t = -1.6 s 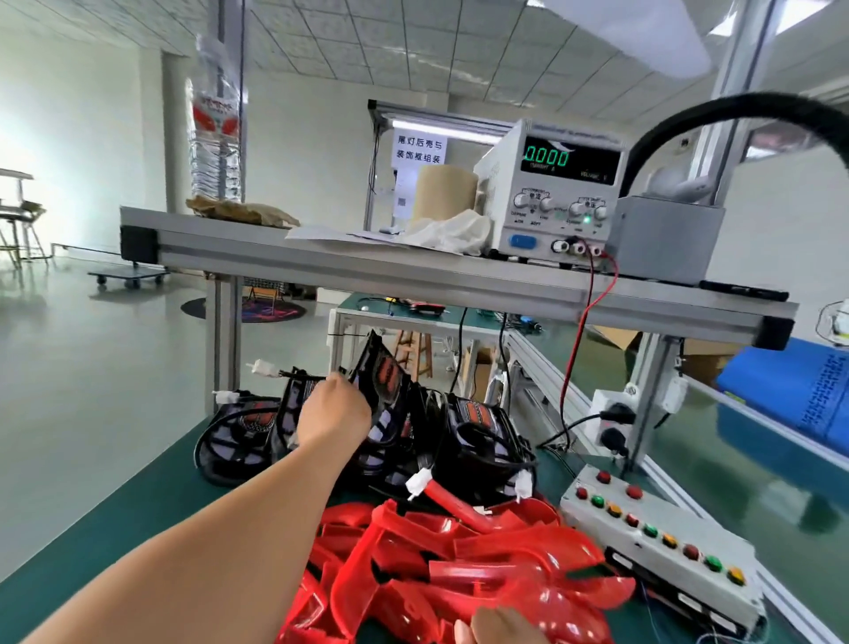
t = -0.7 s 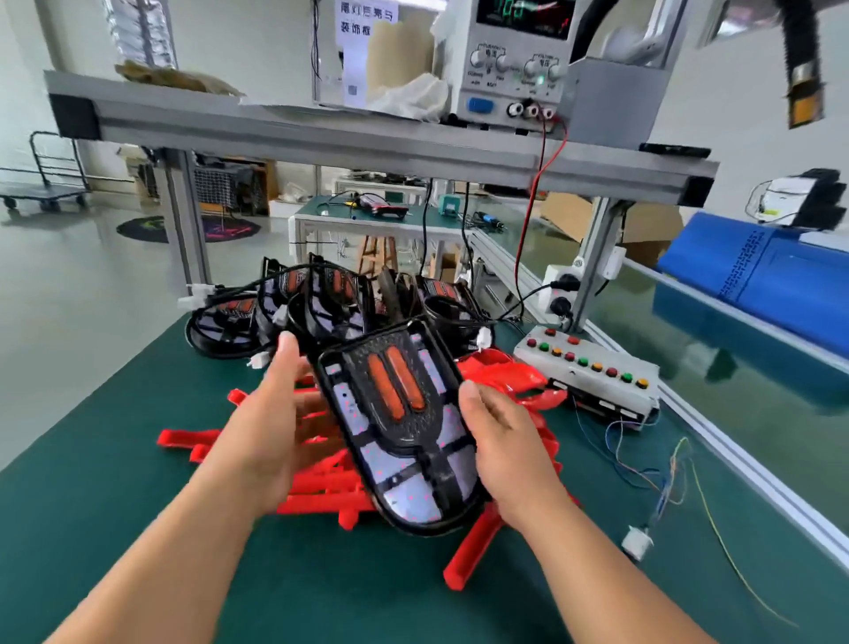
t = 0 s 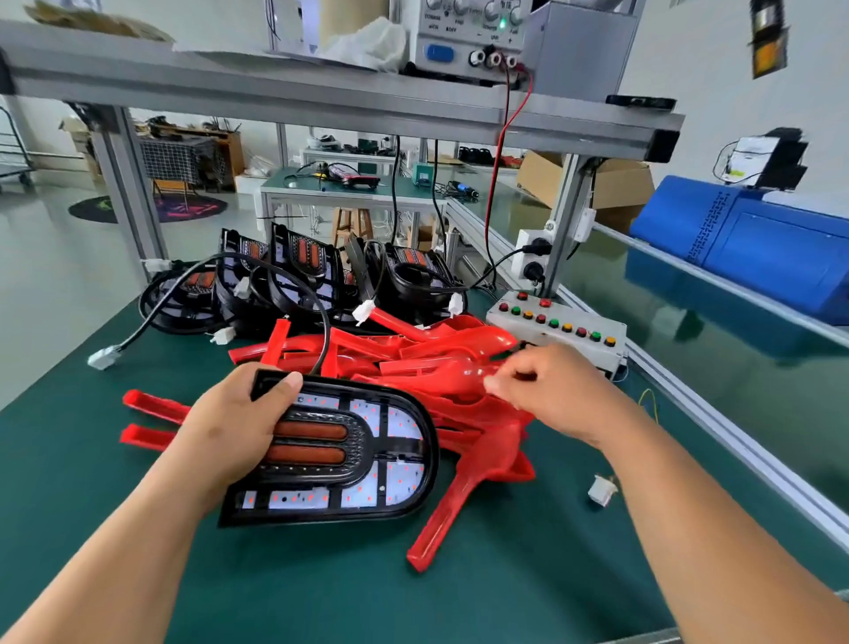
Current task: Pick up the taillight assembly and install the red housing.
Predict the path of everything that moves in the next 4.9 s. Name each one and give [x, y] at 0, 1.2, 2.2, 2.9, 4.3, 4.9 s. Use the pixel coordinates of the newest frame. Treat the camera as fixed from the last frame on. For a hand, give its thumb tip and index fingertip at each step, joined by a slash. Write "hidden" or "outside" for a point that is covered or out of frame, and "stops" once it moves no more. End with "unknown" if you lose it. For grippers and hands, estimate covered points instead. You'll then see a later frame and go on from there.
black taillight assembly with cable: [332, 449] [333, 433] [342, 366] [376, 327] [385, 327] [368, 321]
curved red housing piece: [472, 471] [356, 467] [355, 396] [384, 355] [391, 364] [379, 357]
left hand: [305, 367]/[302, 383] [293, 355]/[312, 365] [276, 279]/[301, 291] [329, 344]/[342, 332] [317, 339]/[343, 321] [302, 336]/[321, 312]
right hand: [479, 379]/[485, 396] [401, 425]/[383, 422] [403, 349]/[390, 356] [432, 330]/[430, 321] [459, 330]/[479, 346] [429, 347]/[445, 369]

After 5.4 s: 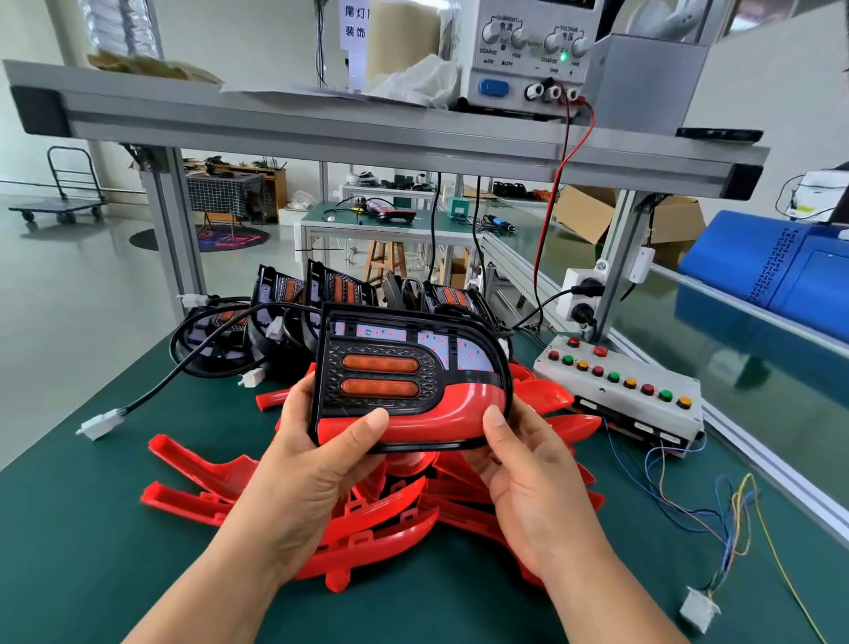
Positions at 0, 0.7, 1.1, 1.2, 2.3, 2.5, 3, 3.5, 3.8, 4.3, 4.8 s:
black taillight assembly with cable: [409, 378] [408, 378] [409, 383] [412, 386] [423, 400] [421, 400] [418, 399] [415, 400] [419, 399] [425, 398] [437, 388]
curved red housing piece: [424, 424] [423, 419] [423, 424] [426, 429] [436, 447] [433, 451] [431, 449] [427, 450] [432, 447] [436, 444] [445, 436]
left hand: [383, 423]/[360, 363] [385, 424]/[360, 364] [372, 422]/[359, 366] [377, 432]/[361, 369] [383, 450]/[393, 392] [375, 450]/[386, 392] [373, 427]/[382, 388] [344, 387]/[379, 388] [405, 450]/[388, 391] [393, 451]/[390, 392] [371, 425]/[394, 390]
right hand: [484, 409]/[469, 384] [490, 403]/[467, 398] [479, 415]/[465, 408] [484, 414]/[465, 406] [490, 414]/[464, 391] [496, 413]/[462, 400] [493, 409]/[456, 400] [488, 409]/[449, 405] [492, 410]/[455, 404] [501, 404]/[465, 395] [509, 398]/[473, 392]

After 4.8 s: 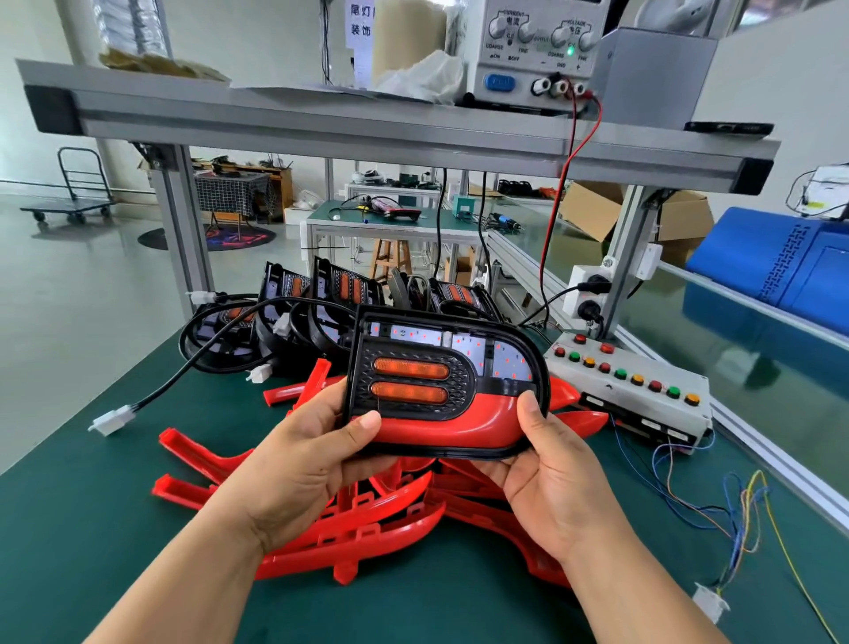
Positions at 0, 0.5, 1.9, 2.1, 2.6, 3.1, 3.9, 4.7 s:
black taillight assembly with cable: [443, 382] [444, 372] [459, 375] [453, 380] [423, 414] [415, 424] stops
curved red housing piece: [451, 430] [453, 418] [466, 415] [460, 419] [429, 454] [419, 464] [419, 469] [417, 471]
curved red housing piece: [312, 386] [312, 386] [242, 368] [257, 350] [429, 336] [435, 363] [435, 368] [432, 370]
left hand: [378, 419]/[400, 384] [377, 411]/[396, 368] [273, 377]/[272, 340] [236, 348]/[244, 326] [426, 332]/[380, 300] [394, 366]/[388, 340] [374, 392]/[383, 360] [367, 397]/[376, 361]
right hand: [516, 393]/[480, 387] [525, 390]/[481, 380] [514, 404]/[494, 388] [510, 409]/[491, 395] [463, 432]/[490, 366] [456, 443]/[479, 378] [455, 447]/[479, 381] [451, 449]/[467, 382]

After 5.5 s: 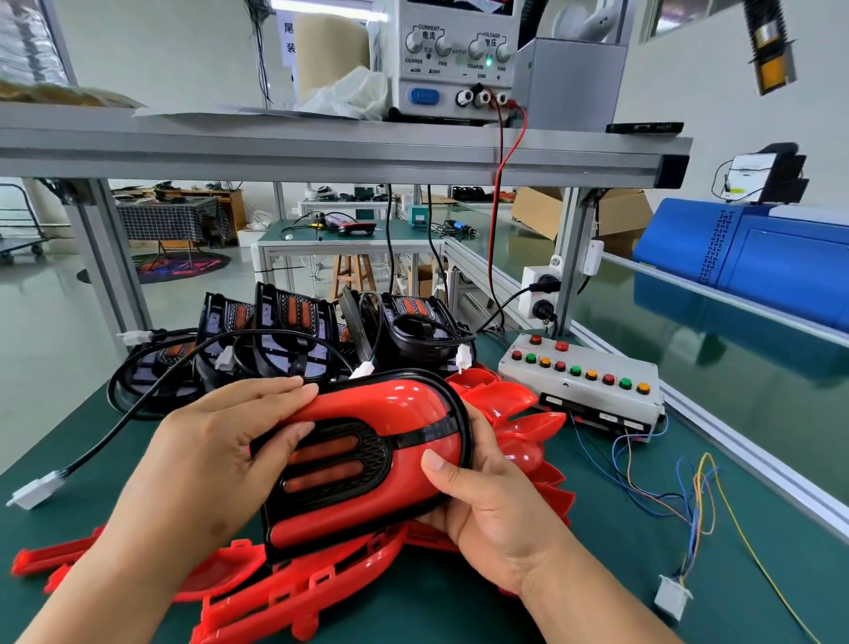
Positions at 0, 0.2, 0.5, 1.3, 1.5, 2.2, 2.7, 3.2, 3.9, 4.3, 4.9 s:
black taillight assembly with cable: [367, 461] [368, 461] [374, 465] [373, 473] [372, 471] [371, 477] [379, 459] [378, 457] [366, 447] [345, 440] [358, 456]
curved red housing piece: [375, 505] [375, 504] [384, 511] [381, 520] [380, 518] [378, 525] [390, 510] [393, 504] [377, 496] [357, 489] [371, 506]
curved red housing piece: [367, 401] [367, 397] [376, 402] [381, 413] [377, 415] [374, 417] [382, 403] [385, 400] [370, 391] [348, 386] [364, 403]
left hand: [309, 437]/[320, 395] [303, 439]/[316, 394] [325, 427]/[334, 392] [332, 423]/[354, 393] [332, 428]/[348, 396] [320, 411]/[332, 402] [312, 400]/[331, 378] [315, 391]/[329, 377] [299, 388]/[315, 374] [280, 379]/[292, 371] [316, 395]/[312, 377]
right hand: [411, 468]/[423, 399] [410, 469]/[420, 401] [434, 416]/[412, 407] [442, 404]/[402, 412] [438, 417]/[407, 413] [429, 410]/[402, 410] [446, 407]/[421, 399] [447, 400]/[425, 393] [425, 399]/[405, 392] [405, 386]/[394, 381] [407, 412]/[402, 400]

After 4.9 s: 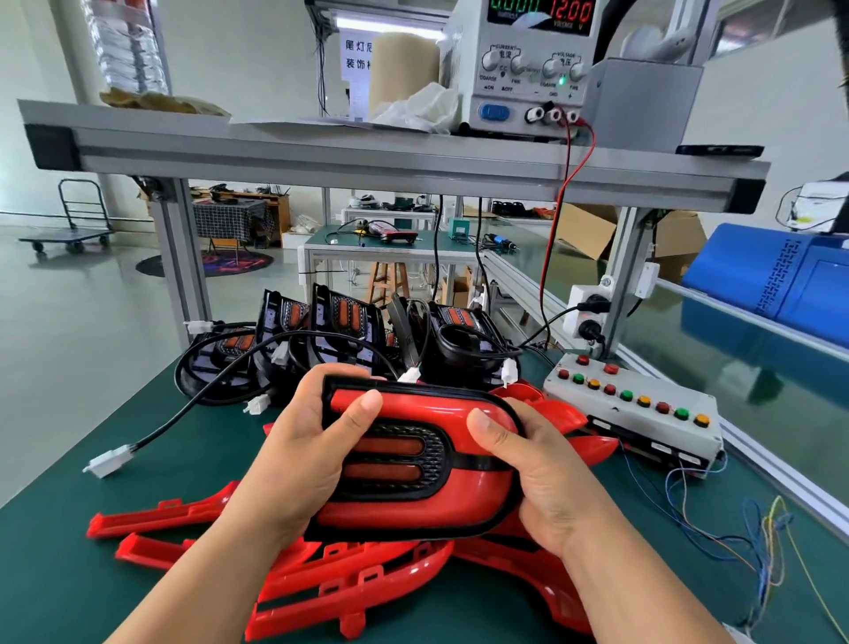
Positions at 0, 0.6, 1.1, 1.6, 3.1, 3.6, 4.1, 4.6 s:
left hand: [381, 395]/[374, 377] [366, 389]/[368, 379] [361, 390]/[365, 374] [373, 396]/[369, 376] [349, 391]/[352, 378] [358, 389]/[356, 378] [344, 380]/[374, 367] [344, 376]/[374, 383]
right hand: [465, 421]/[455, 409] [467, 414]/[453, 404] [476, 408]/[452, 402] [462, 417]/[448, 407] [468, 416]/[438, 410] [469, 412]/[448, 403] [465, 418]/[456, 403] [456, 424]/[450, 406]

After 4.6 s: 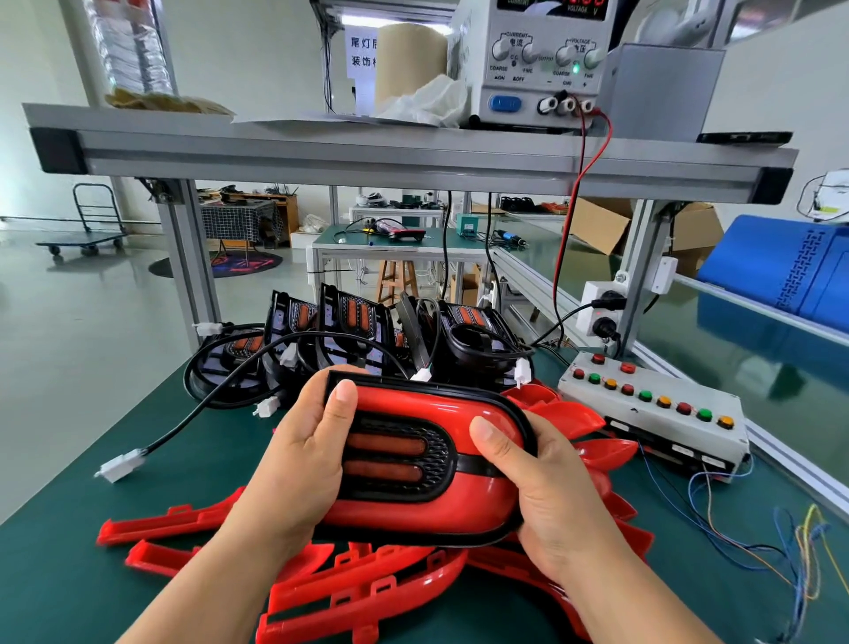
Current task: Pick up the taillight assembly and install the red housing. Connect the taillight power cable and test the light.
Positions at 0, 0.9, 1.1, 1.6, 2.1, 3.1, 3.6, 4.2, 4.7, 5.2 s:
black taillight assembly with cable: [422, 461] [423, 461] [423, 463] [423, 462] [441, 458] [503, 609] outside outside stops
curved red housing piece: [427, 515] [428, 516] [429, 518] [431, 516] [444, 510] outside outside outside stops
curved red housing piece: [430, 406] [429, 408] [430, 410] [431, 408] [449, 405] [493, 518] [480, 581] [489, 585] stops
left hand: [353, 381]/[384, 387] [335, 373]/[381, 373] [340, 378]/[383, 378] [348, 377]/[388, 376] [293, 351]/[333, 346] [260, 260]/[284, 275] [200, 98]/[226, 109] [446, 387]/[441, 440] [602, 524]/[607, 536] [597, 513]/[629, 468]
right hand: [469, 430]/[463, 410] [478, 417]/[458, 413] [473, 422]/[461, 414] [479, 425]/[467, 411] [530, 386]/[496, 400] [578, 477]/[520, 505] [595, 542]/[556, 572] [611, 436]/[571, 437] [529, 580]/[526, 612] outside/[736, 624]

